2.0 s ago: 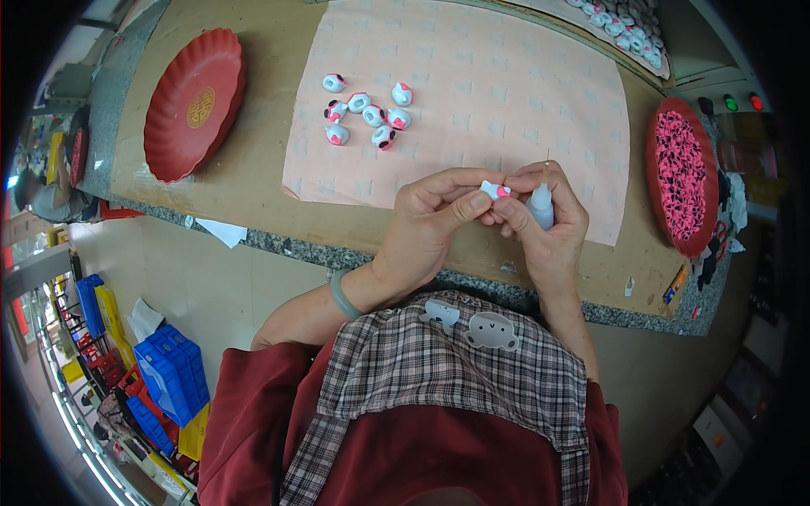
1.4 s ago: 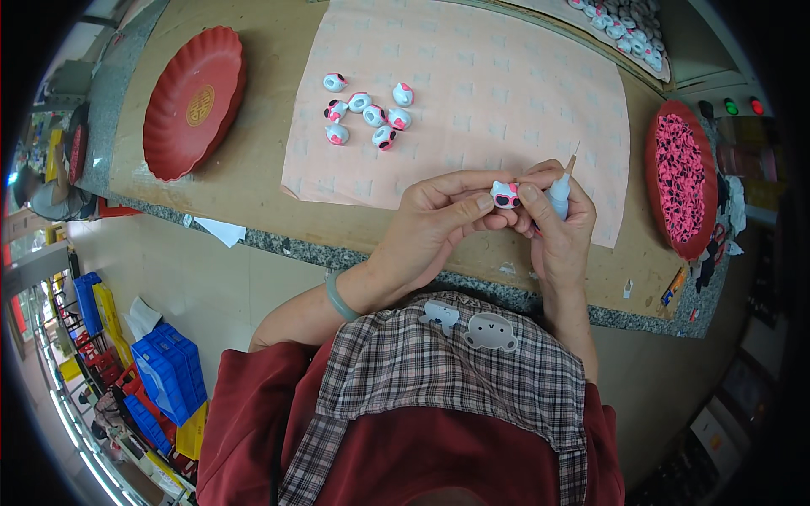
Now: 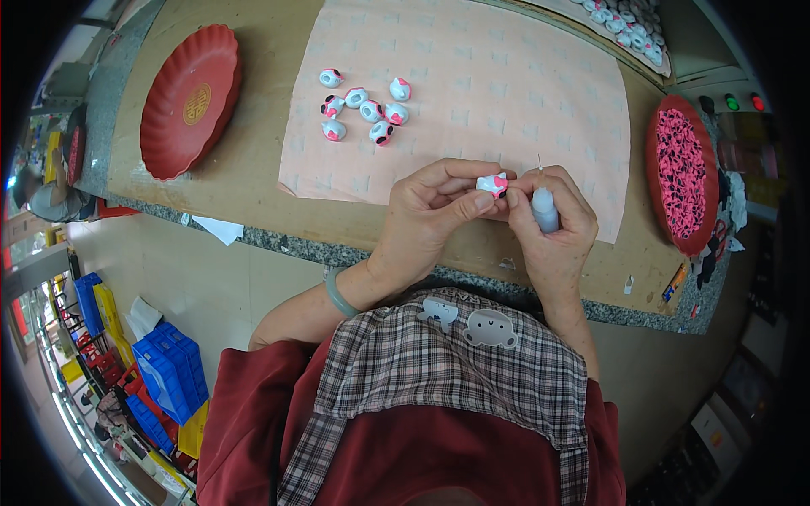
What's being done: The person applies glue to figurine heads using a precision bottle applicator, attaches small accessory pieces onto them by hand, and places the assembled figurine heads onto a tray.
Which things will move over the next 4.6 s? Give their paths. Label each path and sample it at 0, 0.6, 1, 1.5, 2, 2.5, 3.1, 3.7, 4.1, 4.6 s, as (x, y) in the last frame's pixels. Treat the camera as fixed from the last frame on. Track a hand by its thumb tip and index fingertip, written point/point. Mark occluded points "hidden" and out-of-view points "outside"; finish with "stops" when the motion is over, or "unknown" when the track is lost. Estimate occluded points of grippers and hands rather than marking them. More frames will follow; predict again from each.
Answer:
glue bottle with needle tip: (544, 209) (544, 207) (544, 206) (543, 207) (570, 217) (556, 218) (563, 205) (560, 200) (557, 195) (548, 194)
white cat figurine head with sunglasses: (492, 186) (490, 185) (491, 187) (492, 186) (496, 188) (506, 192) (485, 183) (371, 80) hidden hidden
bunch of white figurine heads with sunglasses: (363, 108) (363, 108) (363, 108) (363, 108) (363, 108) (363, 108) (363, 108) (363, 108) (371, 104) (379, 90)
right hand: (515, 192)/(520, 188) (510, 195)/(517, 188) (508, 194)/(517, 185) (513, 189)/(520, 183) (533, 204)/(534, 193) (513, 206)/(533, 192) (531, 206)/(539, 183) (536, 193)/(533, 166) (535, 189)/(533, 162) (527, 188)/(525, 165)

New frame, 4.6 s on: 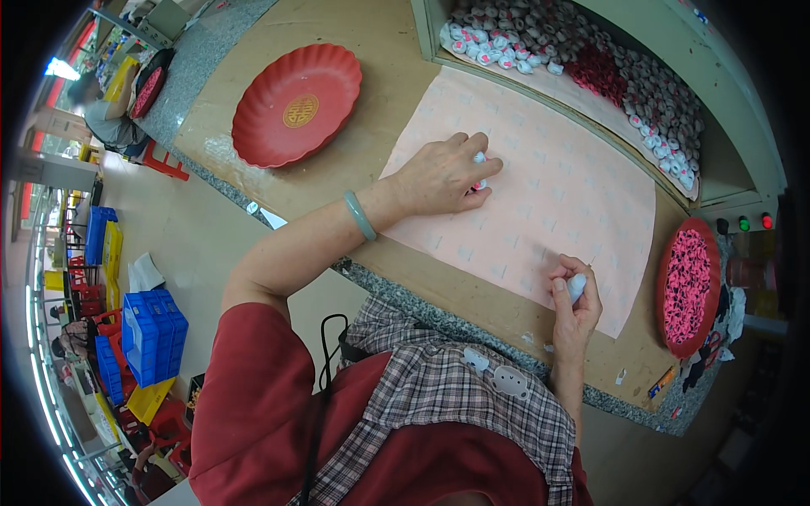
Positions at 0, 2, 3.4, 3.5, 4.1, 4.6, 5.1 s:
bunch of white figurine heads with sunglasses: (477, 172) (476, 153) (357, 110) stops
left hand: (481, 191)/(493, 169) (474, 167)/(486, 153) (424, 178)/(429, 161) (419, 178)/(431, 165) (369, 142)/(362, 124) (529, 90)/(541, 79) (548, 79)/(558, 76)

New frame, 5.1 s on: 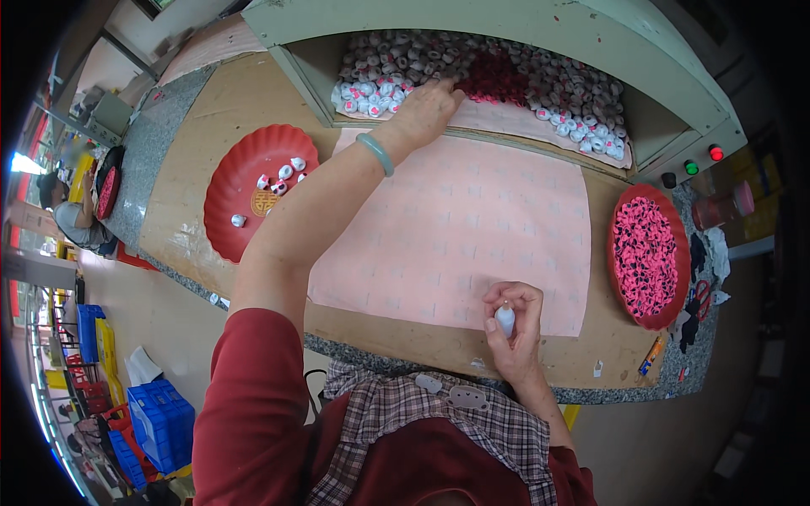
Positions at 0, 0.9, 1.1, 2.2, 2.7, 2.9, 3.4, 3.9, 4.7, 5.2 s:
glue bottle with needle tip: (505, 320) (527, 309) (536, 309) (550, 314) (547, 316) (545, 316) (544, 317) stops
white cat figurine head with pink bow: hidden (463, 274) (464, 281) (468, 280) (469, 282) (470, 284) (471, 289) (467, 285) stops
left hand: (443, 107)/(451, 100) (445, 272)/(471, 252) (447, 283)/(472, 261) (454, 285)/(471, 261) (455, 287)/(472, 263) (457, 289)/(473, 266) (457, 293)/(476, 270) (454, 289)/(468, 269) (453, 287)/(466, 266) unknown
right hand: (488, 318)/(503, 291) (523, 311)/(526, 286) (528, 315)/(537, 288) (547, 325)/(586, 268) (539, 325)/(578, 271) (538, 325)/(576, 273) (538, 326)/(575, 273) (523, 336)/(573, 291) (521, 333)/(567, 291) unknown

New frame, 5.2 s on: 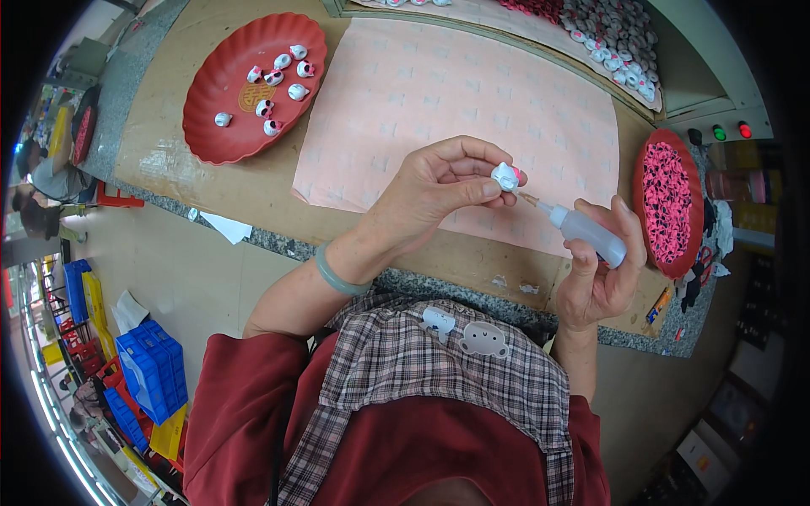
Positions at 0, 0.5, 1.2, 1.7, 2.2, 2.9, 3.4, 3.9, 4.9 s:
glue bottle with needle tip: (593, 234) (593, 233) (593, 235) (592, 236) (590, 235) (587, 233) (587, 225) (558, 131) (567, 16)
white cat figurine head with pink bow: (504, 178) (503, 179) (499, 177) (496, 175) (498, 177) (496, 177) (497, 173) (463, 165) (449, 170)

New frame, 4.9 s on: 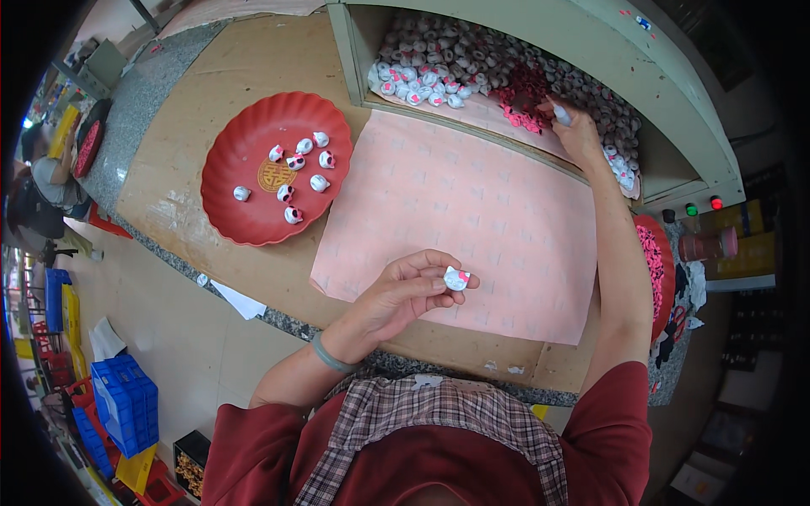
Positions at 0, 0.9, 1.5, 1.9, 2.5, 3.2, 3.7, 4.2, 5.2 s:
glue bottle with needle tip: (562, 115) (560, 130) (556, 140) (534, 200) (539, 219) (545, 293) (526, 313) stops
white cat figurine head with pink bow: (457, 278) (458, 278) (455, 277) (454, 275) (454, 279) (472, 283) (478, 292) (476, 297) (482, 304)
tiny pink and black sunglasses: hidden hidden hidden hidden (516, 219) (505, 291) (481, 302) (479, 304) (484, 312)
right hand: (549, 123)/(543, 108) (550, 137)/(547, 130) (549, 144)/(548, 135) (532, 200)/(534, 193) (528, 220)/(525, 212) (511, 296)/(511, 286) (488, 312)/(495, 303) (487, 308)/(497, 300) (488, 314)/(495, 313)

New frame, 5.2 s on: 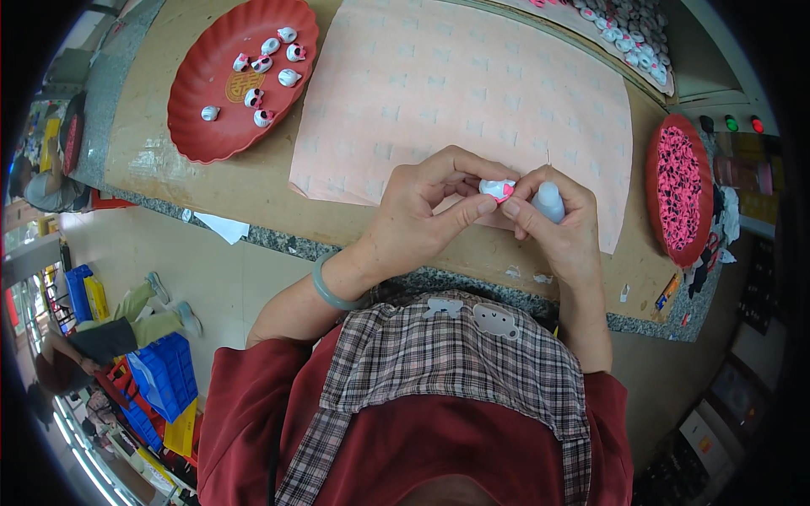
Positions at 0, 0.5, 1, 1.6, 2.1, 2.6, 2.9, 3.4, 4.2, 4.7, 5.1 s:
glue bottle with needle tip: (548, 202) (532, 181) (552, 184) (534, 186) (531, 190) (540, 197) (541, 193) (545, 192) (567, 181) (563, 183) (554, 180)
white cat figurine head with pink bow: (497, 190) (488, 172) (509, 181) (489, 178) (487, 184) (490, 188) (495, 190) (490, 184) (482, 167) (432, 128) (281, 76)
tiny pink and black sunglasses: (501, 200) hidden hidden hidden hidden (491, 198) (491, 196) (491, 193) (479, 176) hidden hidden
left hand: (489, 200)/(499, 172) (482, 182)/(489, 163) (499, 186)/(499, 175) (486, 188)/(490, 171) (485, 191)/(487, 173) (482, 188)/(488, 174) (490, 195)/(491, 178) (475, 180)/(492, 163) (467, 185)/(490, 146) (429, 148)/(432, 115) (284, 77)/(282, 50)
right hand: (506, 204)/(515, 203) (493, 183)/(510, 180) (514, 185)/(536, 181) (496, 188)/(514, 185) (495, 194)/(513, 192) (497, 202)/(522, 199) (496, 200)/(523, 194) (503, 192)/(523, 189) (536, 175)/(543, 178) (530, 180)/(538, 183) (522, 177)/(531, 179)

